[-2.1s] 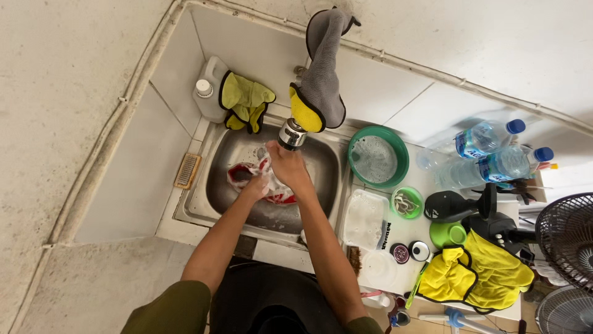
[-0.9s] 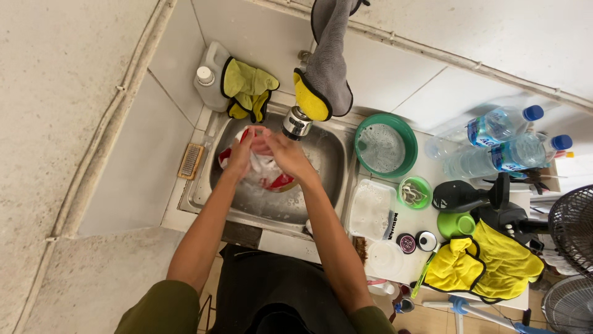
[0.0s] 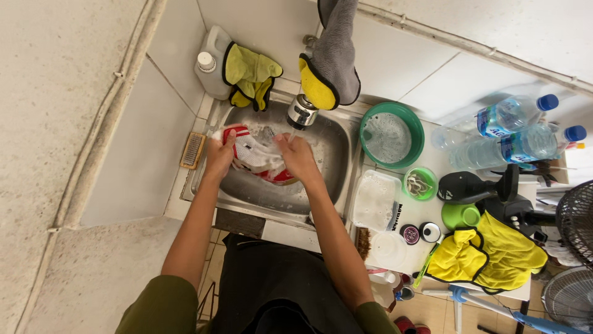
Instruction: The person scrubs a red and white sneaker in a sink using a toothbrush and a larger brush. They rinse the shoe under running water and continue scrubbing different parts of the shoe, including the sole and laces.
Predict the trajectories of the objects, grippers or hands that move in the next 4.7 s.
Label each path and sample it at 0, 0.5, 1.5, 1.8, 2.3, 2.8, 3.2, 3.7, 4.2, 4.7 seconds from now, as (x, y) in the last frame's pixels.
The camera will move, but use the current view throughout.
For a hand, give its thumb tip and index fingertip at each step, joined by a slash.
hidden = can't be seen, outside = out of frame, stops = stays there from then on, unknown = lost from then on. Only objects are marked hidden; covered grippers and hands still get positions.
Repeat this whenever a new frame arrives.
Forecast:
red and white sneaker: (258, 156) (259, 163) (262, 164) (265, 163) (266, 168) (262, 158) (277, 159) (272, 170) (266, 160) (262, 160)
left hand: (235, 135)/(242, 130) (269, 161)/(261, 140) (291, 182)/(275, 160) (295, 180)/(296, 165) (271, 144)/(271, 138) (310, 192)/(293, 178) (282, 145)/(271, 169) (270, 153)/(265, 162) (287, 187)/(263, 183) (278, 179)/(276, 148)
right hand: (277, 139)/(272, 146) (267, 159)/(262, 134) (274, 133)/(274, 142) (264, 140)/(260, 141) (276, 154)/(268, 157) (272, 145)/(266, 157) (288, 142)/(283, 142) (275, 141)/(265, 147) (256, 153)/(252, 155) (287, 152)/(289, 150)

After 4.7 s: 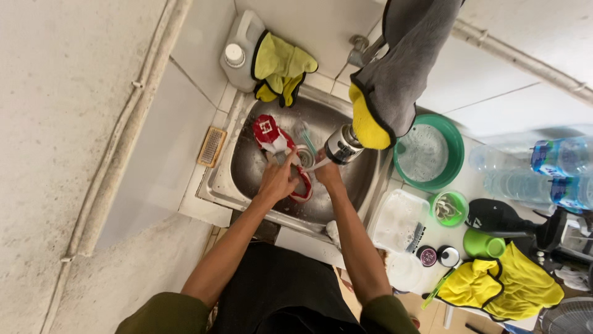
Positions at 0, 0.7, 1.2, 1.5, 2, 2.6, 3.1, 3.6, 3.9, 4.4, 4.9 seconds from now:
teal-handled scrub brush: (307, 140) (318, 177) (310, 193) (310, 201) (305, 193) (309, 187) (319, 201) (284, 159) (287, 154) (289, 163) (286, 155)
left hand: (299, 182)/(300, 148) (307, 138)/(311, 157) (314, 154)/(313, 149) (307, 151)/(316, 153) (310, 149)/(301, 151) (281, 135)/(290, 145) (311, 180)/(305, 182) (272, 170)/(296, 141) (278, 166)/(296, 133) (268, 168)/(292, 139) (273, 171)/(293, 140)
right hand: (311, 153)/(313, 150) (322, 175)/(321, 169) (311, 163)/(293, 155) (320, 165)/(302, 158) (321, 153)/(311, 152) (303, 192)/(312, 188) (331, 213)/(324, 196) (281, 161)/(281, 160) (290, 181)/(293, 176) (295, 190)/(297, 188) (282, 158)/(283, 159)

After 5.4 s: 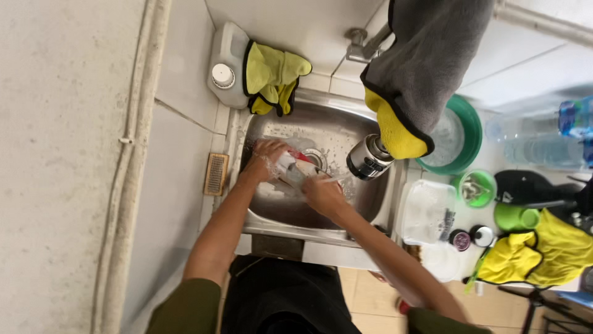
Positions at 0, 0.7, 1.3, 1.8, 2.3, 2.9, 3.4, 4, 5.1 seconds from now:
red and white sneaker: (296, 170) (301, 171) (298, 171) (305, 171) (306, 166) (306, 159) (319, 179) (321, 173) (302, 163)
teal-handled scrub brush: (298, 178) (300, 180) (304, 184) (308, 187) (308, 185) (305, 178) (312, 209) (320, 206) (304, 202)
left hand: (281, 179)/(295, 151) (284, 172)/(304, 153) (297, 189)/(304, 151) (296, 190)/(303, 152) (311, 160)/(274, 148) (329, 181)/(291, 158) (291, 166)/(293, 159) (298, 180)/(300, 165) (295, 174)/(284, 168)
right hand: (305, 199)/(307, 191) (307, 193)/(305, 190) (294, 178)/(292, 176) (316, 195)/(316, 192) (314, 191)/(309, 195) (314, 188)/(309, 191) (319, 210)/(306, 200) (330, 212)/(321, 197) (313, 215)/(304, 208)

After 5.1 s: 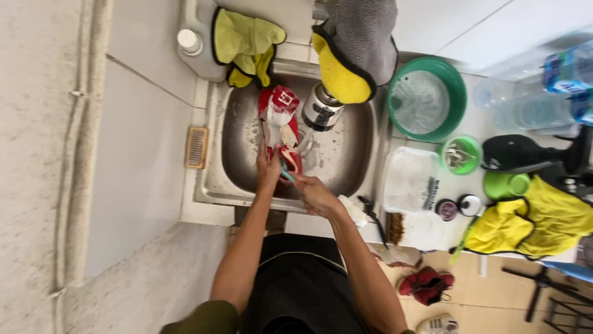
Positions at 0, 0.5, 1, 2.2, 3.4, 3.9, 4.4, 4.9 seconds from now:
red and white sneaker: (281, 133) (308, 156) (299, 153) (302, 161) (309, 159) (315, 169) stops
teal-handled scrub brush: (285, 173) (282, 171) (284, 162) (281, 164) (315, 158) (287, 162) (294, 174) (291, 180)
left hand: (276, 145)/(266, 140) (304, 140)/(295, 148) (292, 169)/(275, 133) (291, 171)/(278, 129) (293, 157)/(280, 123) (273, 131)/(272, 131) (270, 139)/(282, 124) (265, 148)/(273, 130)
right hand: (293, 186)/(286, 179) (290, 182)/(289, 176) (291, 173)/(295, 174) (291, 177)/(298, 178) (327, 169)/(315, 163) (297, 170)/(286, 165) (308, 191)/(298, 178) (302, 195)/(291, 185)

